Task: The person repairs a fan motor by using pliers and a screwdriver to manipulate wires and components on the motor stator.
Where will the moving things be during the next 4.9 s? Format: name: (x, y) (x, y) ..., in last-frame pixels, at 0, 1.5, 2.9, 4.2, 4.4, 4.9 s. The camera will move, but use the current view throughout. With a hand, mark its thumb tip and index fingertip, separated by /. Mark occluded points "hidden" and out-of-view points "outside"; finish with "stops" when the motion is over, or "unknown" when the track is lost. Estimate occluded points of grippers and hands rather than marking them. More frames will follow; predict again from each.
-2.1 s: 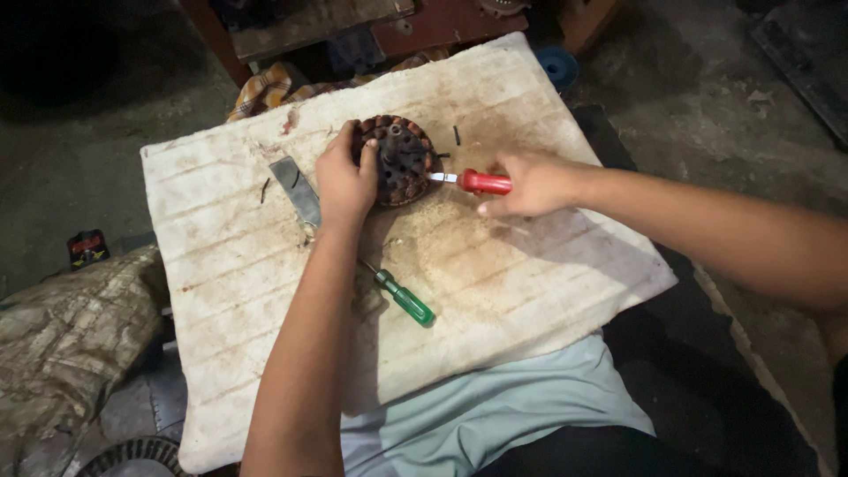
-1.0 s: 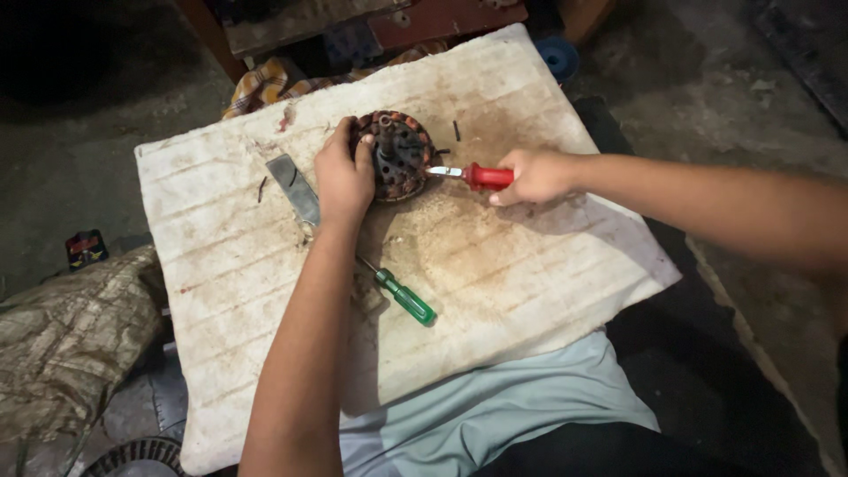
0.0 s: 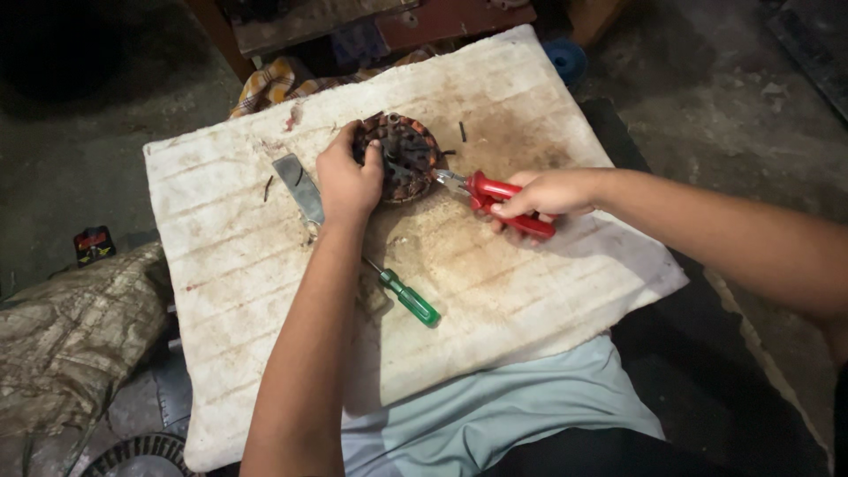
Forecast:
red-handled cutting pliers: (489, 196) (466, 209) (481, 182) (482, 181) (483, 181) (493, 184)
right hand: (495, 213)/(487, 220) (495, 227)/(488, 196) (525, 202)/(484, 209) (483, 203)/(495, 207) (484, 204)/(493, 208) (493, 195)/(503, 201)

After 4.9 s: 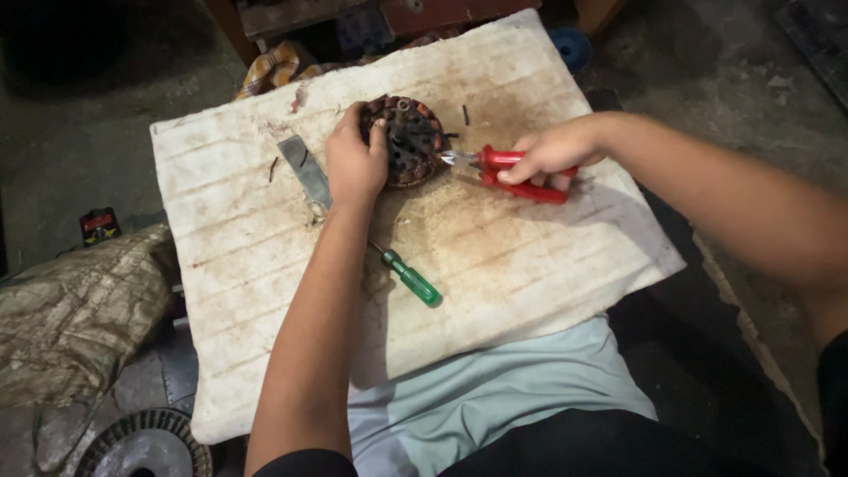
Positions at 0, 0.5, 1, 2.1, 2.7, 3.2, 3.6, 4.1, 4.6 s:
red-handled cutting pliers: (500, 168) (480, 161) (498, 162) (488, 164) (487, 166) (490, 173) (495, 164) (492, 172) (485, 164)
right hand: (500, 179)/(510, 186) (488, 182)/(493, 176) (509, 184)/(495, 170) (505, 189)/(491, 158) (496, 195)/(500, 148) (492, 219)/(509, 203) (512, 192)/(510, 166) (522, 198)/(508, 181) (510, 197)/(488, 195)

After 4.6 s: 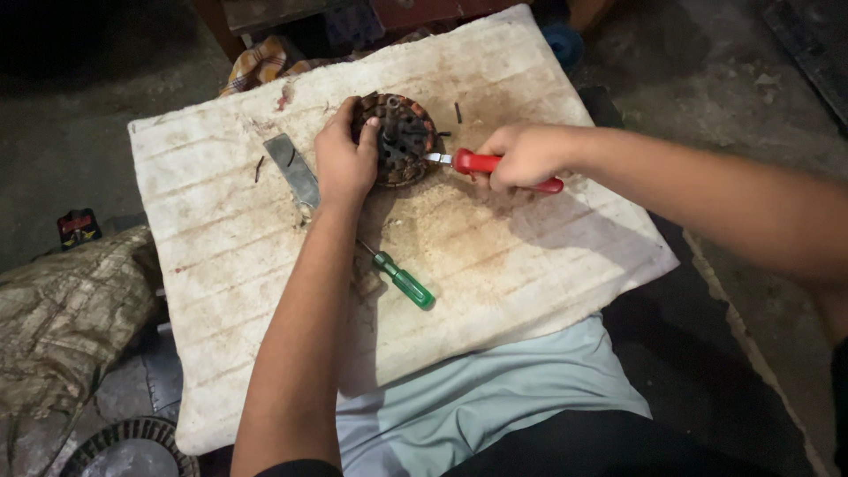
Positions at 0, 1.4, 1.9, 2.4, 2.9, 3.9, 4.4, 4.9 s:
right hand: (502, 196)/(480, 194) (492, 204)/(506, 185) (516, 181)/(511, 163) (511, 200)/(484, 195) (496, 198)/(487, 188) (505, 198)/(483, 189) (485, 219)/(491, 200) (498, 196)/(490, 153)

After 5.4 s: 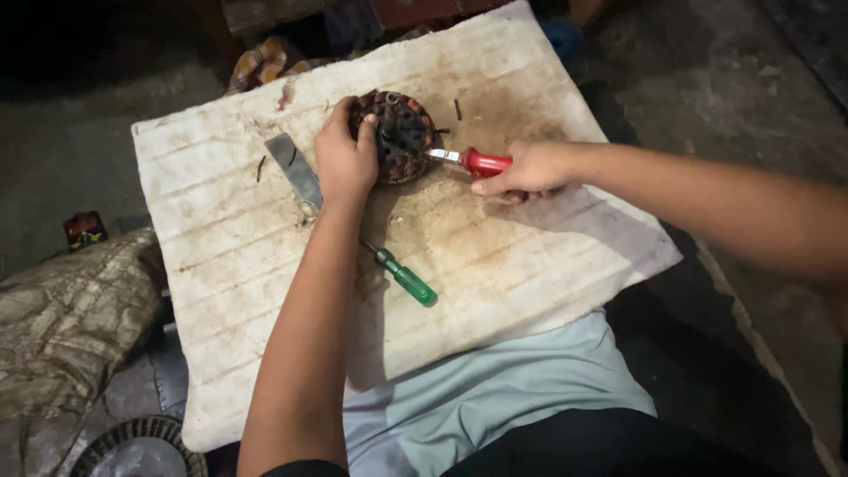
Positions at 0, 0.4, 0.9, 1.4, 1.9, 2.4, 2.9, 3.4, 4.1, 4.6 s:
right hand: (476, 190)/(515, 197) (490, 210)/(522, 190) (524, 169)/(518, 140) (502, 189)/(495, 154) (502, 191)/(493, 166) (495, 189)/(507, 177) (486, 194)/(493, 163) (518, 177)/(510, 152) (501, 185)/(514, 175) (484, 190)/(489, 190)

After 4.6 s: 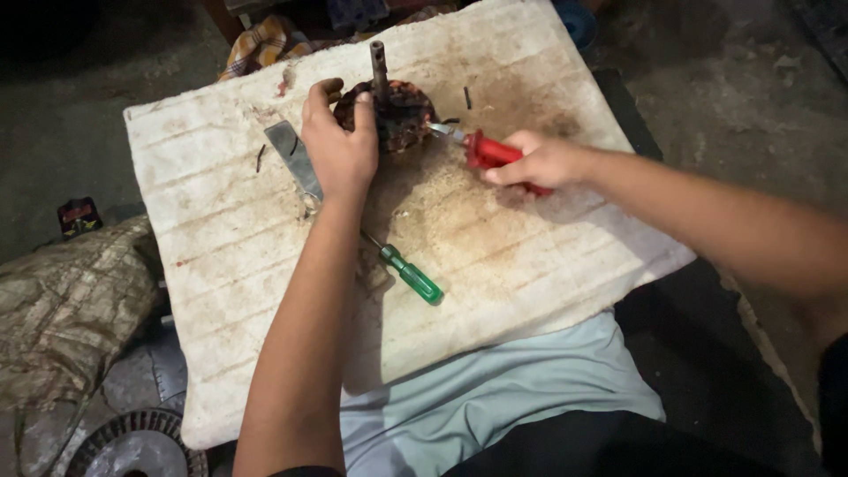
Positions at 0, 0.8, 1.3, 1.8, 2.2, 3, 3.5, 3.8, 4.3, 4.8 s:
red-handled cutting pliers: (488, 152) (469, 171) (465, 178) (466, 178) (466, 169) stops
left hand: (365, 95)/(339, 80) (393, 115)/(374, 90) (386, 116)/(373, 94) (387, 119)/(375, 98) (384, 120)/(379, 96) (383, 113)/(379, 98) (385, 115)/(383, 97) (388, 116)/(384, 98) (387, 114)/(383, 98) (387, 113)/(378, 107)
right hand: (489, 183)/(493, 183) (470, 195)/(479, 195) (465, 205)/(487, 194) (459, 198)/(466, 199) (462, 189)/(468, 195) (483, 186)/(485, 159) (478, 185)/(485, 156) (480, 187)/(484, 156) (480, 183)/(485, 152) (470, 193)/(472, 195)

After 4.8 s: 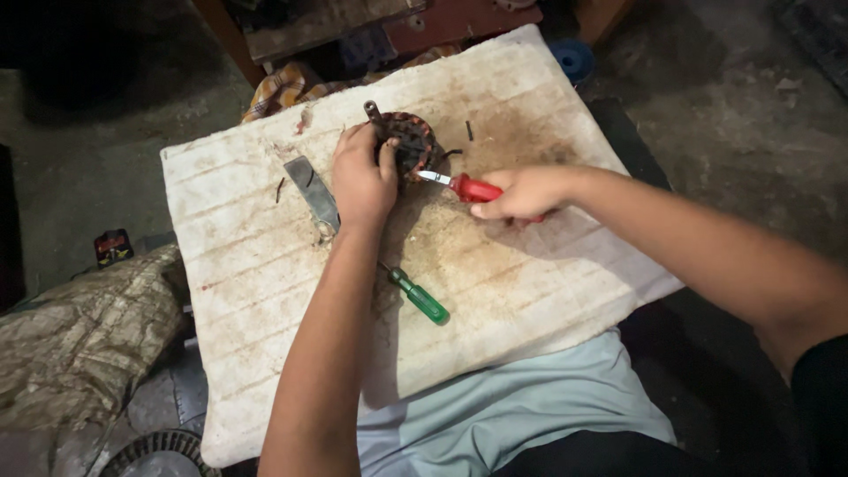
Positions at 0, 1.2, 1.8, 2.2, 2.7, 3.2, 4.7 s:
red-handled cutting pliers: (473, 189) (485, 192) (479, 207) (480, 205) (477, 206) (478, 207) (464, 206)
left hand: (391, 143)/(383, 138) (395, 150)/(386, 139) (398, 151)/(387, 143) (397, 152)/(389, 141) (397, 154)/(387, 140) stops
right hand: (472, 214)/(475, 215) (479, 226)/(481, 201) (500, 238)/(479, 229) (507, 240)/(473, 223) (499, 236)/(466, 218) (493, 235)/(468, 218) (474, 231)/(473, 224)

